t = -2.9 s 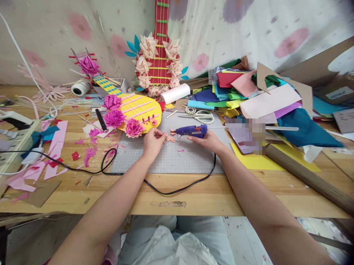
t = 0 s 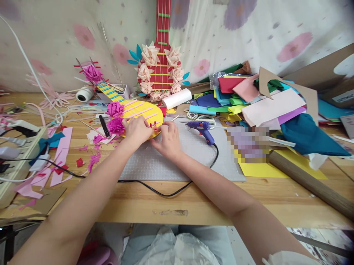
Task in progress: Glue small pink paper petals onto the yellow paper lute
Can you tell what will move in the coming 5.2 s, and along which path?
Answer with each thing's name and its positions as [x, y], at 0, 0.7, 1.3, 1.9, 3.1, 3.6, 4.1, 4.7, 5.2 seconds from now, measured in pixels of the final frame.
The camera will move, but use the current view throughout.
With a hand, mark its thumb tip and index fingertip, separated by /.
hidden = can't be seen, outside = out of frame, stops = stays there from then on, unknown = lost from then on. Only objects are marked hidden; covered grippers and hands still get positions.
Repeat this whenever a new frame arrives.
left hand: [153, 127]/[147, 127] [151, 128]/[147, 129] [151, 136]/[158, 116] [153, 130]/[159, 112] [154, 130]/[163, 114] [153, 128]/[164, 114] [154, 127]/[165, 112] [157, 117]/[163, 102] [170, 142]/[172, 139]
right hand: [153, 138]/[156, 130] [153, 134]/[152, 133] [156, 139]/[156, 138] [155, 135]/[156, 134] [158, 133]/[160, 127] [158, 130]/[158, 125] [157, 130]/[159, 124] [181, 134]/[178, 134] [189, 141]/[190, 145]

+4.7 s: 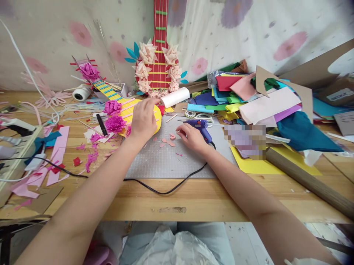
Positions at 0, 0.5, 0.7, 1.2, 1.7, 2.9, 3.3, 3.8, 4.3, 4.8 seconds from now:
blue hot glue gun: [200, 125] [200, 125] [200, 125] [200, 126] [199, 125] [190, 124] [189, 125] [187, 126] [187, 126] [223, 114]
small pink paper petal: [162, 145] [166, 143] [167, 143] [171, 141] [170, 139] [172, 139] [169, 139] [179, 136] [178, 138] [170, 137]
left hand: [155, 115]/[160, 100] [168, 140]/[170, 137] [170, 141]/[171, 139] [171, 140]/[172, 141] [172, 139]/[169, 135] [171, 138]/[172, 137] [169, 139]/[171, 136] [181, 140]/[179, 134] [180, 138]/[177, 138] [173, 136]/[169, 138]
right hand: [179, 132]/[176, 132] [187, 139]/[188, 144] [198, 146]/[206, 148] [200, 137]/[203, 131] [194, 130]/[198, 131] [181, 133]/[188, 126] unknown

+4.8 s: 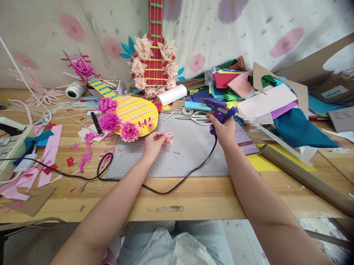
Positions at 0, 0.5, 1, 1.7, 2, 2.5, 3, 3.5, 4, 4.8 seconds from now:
blue hot glue gun: [220, 111] [189, 131] [188, 131] [188, 131] [188, 130] [188, 131] [200, 122] [195, 122] stops
small pink paper petal: [167, 135] [166, 135] [165, 135] [166, 135] [166, 135] [166, 135] [165, 135] [165, 125] [172, 120] hidden
left hand: [170, 134]/[166, 136] [166, 133]/[163, 135] [166, 134]/[163, 135] [166, 134]/[164, 136] [167, 135]/[165, 136] [166, 136]/[165, 136] [167, 134]/[165, 135] [173, 139]/[167, 125] [171, 142]/[173, 119] [150, 134]/[139, 117]
right hand: [207, 116]/[210, 116] [183, 137]/[188, 140] [182, 138]/[186, 139] [182, 137]/[186, 139] [182, 137]/[189, 140] [182, 138]/[186, 139] [191, 127]/[195, 131] [194, 132]/[201, 129] [175, 142]/[176, 134] [174, 126]/[181, 124]

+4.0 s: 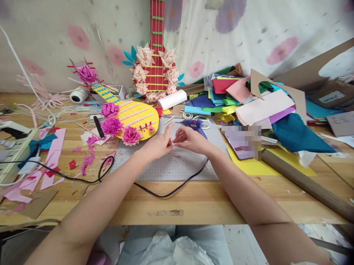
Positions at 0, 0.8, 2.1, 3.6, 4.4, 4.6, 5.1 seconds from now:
left hand: [171, 146]/[173, 123] [151, 138]/[140, 122] [151, 133]/[157, 119] [144, 138]/[154, 134] [146, 129]/[154, 114] stops
right hand: [175, 145]/[177, 138] [174, 130]/[181, 128] [172, 132]/[178, 131] [151, 128]/[156, 126] [159, 131]/[159, 125] stops

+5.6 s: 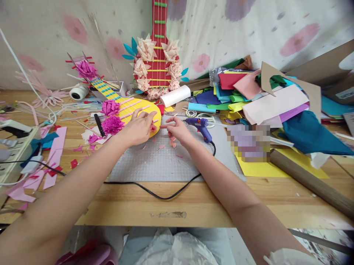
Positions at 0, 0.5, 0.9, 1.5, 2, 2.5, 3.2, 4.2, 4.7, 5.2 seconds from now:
small pink paper petal: [161, 146] [163, 144] [165, 143] [174, 139] [174, 139] [175, 139] [170, 140] [175, 140] stops
left hand: [148, 129]/[157, 113] [161, 147]/[167, 141] [163, 148]/[167, 140] [176, 143]/[175, 131] [174, 139]/[170, 133] [169, 141]/[170, 133] [165, 141]/[167, 133] [176, 142]/[170, 136] [178, 145]/[169, 136] [176, 140]/[171, 137]
right hand: [166, 130]/[167, 123] [187, 145]/[192, 146] [194, 148]/[200, 150] [174, 141]/[177, 137] [174, 140]/[178, 138] [178, 140]/[179, 137] [174, 147]/[172, 139] [176, 140]/[181, 134] [174, 144]/[179, 136] [174, 139]/[181, 136]

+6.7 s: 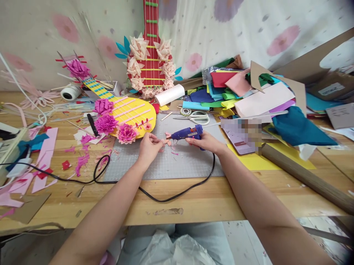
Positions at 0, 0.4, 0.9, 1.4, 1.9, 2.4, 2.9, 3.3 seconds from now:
blue hot glue gun: [189, 133] [187, 135] [186, 135] [186, 134] [192, 127] [195, 123] stops
small pink paper petal: [165, 141] [165, 141] [165, 141] [166, 141] [167, 141] [161, 132] [131, 116] [132, 118]
left hand: [164, 141]/[156, 138] [164, 141]/[155, 138] [164, 141]/[156, 138] [166, 141]/[156, 138] [170, 142]/[161, 139] [165, 135]/[161, 131] [136, 120]/[129, 110] [133, 121]/[128, 110]
right hand: [184, 140]/[189, 142] [183, 141]/[185, 141] [182, 141]/[185, 142] [182, 141]/[184, 140] [188, 131]/[191, 139] [189, 129]/[196, 128] [173, 138]/[180, 132] [144, 129]/[148, 121]

